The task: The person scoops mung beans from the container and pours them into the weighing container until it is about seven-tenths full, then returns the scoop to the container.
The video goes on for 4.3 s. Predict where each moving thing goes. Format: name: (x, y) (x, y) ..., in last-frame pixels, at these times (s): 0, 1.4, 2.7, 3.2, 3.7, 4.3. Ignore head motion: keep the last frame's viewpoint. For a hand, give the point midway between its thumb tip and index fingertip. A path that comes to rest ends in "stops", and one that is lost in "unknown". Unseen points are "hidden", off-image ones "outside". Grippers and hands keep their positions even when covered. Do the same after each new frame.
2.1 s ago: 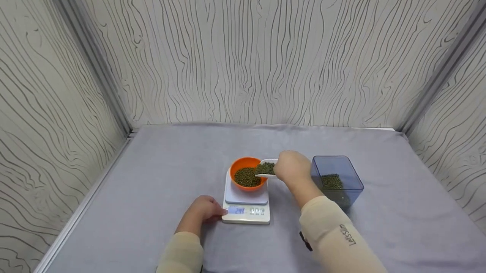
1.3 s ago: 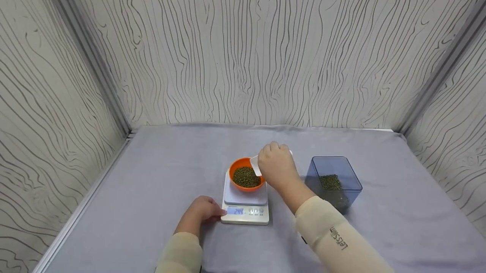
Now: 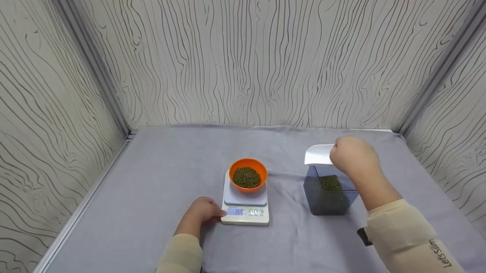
white plastic scoop: (320, 155) (328, 185) (335, 181) (335, 181) (336, 180) (340, 176)
right hand: (345, 158) (338, 187) (352, 182) (352, 183) (356, 183) (364, 182)

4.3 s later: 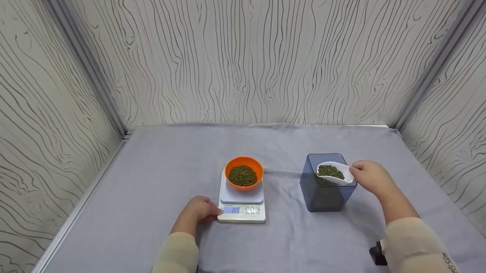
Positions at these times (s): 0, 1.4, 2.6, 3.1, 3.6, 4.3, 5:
white plastic scoop: (335, 173) (265, 167) (263, 160) (313, 150) (332, 176) (324, 182) (321, 178)
right hand: (359, 178) (288, 170) (282, 161) (336, 155) (343, 173) (332, 187) (331, 182)

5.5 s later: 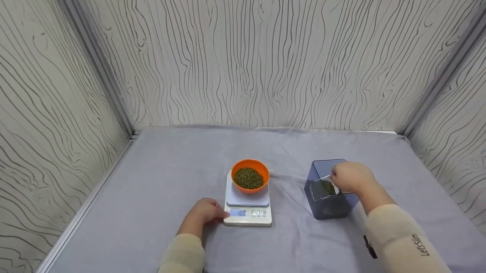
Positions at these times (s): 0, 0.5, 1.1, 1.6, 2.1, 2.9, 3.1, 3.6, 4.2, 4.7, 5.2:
white plastic scoop: (328, 187) (334, 185) (337, 185) (338, 184) (339, 181) (340, 172) (332, 168) (290, 162) (268, 168) (266, 164) (286, 157)
right hand: (341, 185) (350, 183) (355, 185) (356, 185) (364, 185) (364, 181) (356, 176) (316, 167) (288, 172) (283, 164) (308, 161)

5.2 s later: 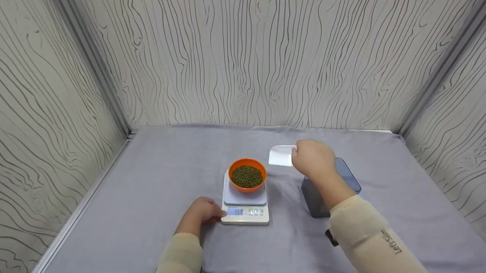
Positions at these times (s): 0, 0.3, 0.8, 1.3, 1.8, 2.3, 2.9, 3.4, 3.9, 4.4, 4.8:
white plastic scoop: (283, 155) (316, 152) (334, 185) (327, 188) (325, 188) (326, 185) (328, 183) (330, 182) (332, 181) stops
right hand: (305, 160) (338, 158) (344, 181) (338, 191) (334, 190) (336, 190) (344, 185) (351, 182) (353, 183) stops

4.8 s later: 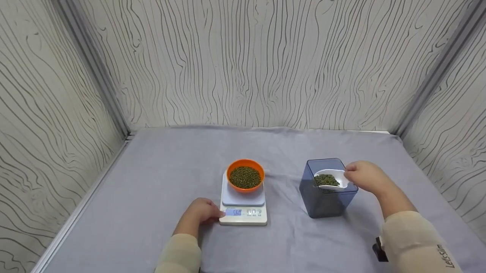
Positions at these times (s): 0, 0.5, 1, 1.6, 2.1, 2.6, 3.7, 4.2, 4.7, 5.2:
white plastic scoop: (331, 179) (334, 177) (338, 170) (294, 160) (265, 167) (257, 166) (295, 150) (334, 183) (324, 190) (323, 187)
right hand: (354, 183) (358, 183) (358, 179) (319, 168) (287, 170) (276, 168) (315, 153) (345, 177) (333, 191) (330, 190)

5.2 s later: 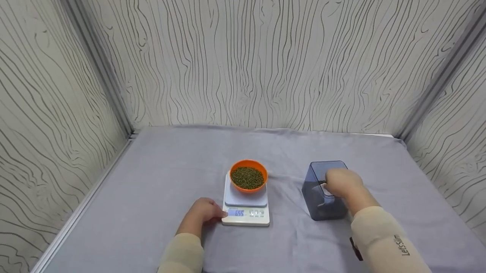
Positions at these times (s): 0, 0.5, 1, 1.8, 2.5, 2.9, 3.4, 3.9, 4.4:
white plastic scoop: (326, 189) (326, 186) (330, 187) (335, 184) (339, 181) (343, 176) (319, 163) (275, 169) (271, 169)
right hand: (333, 193) (336, 190) (346, 188) (354, 187) (362, 187) (361, 186) (339, 172) (296, 177) (288, 175)

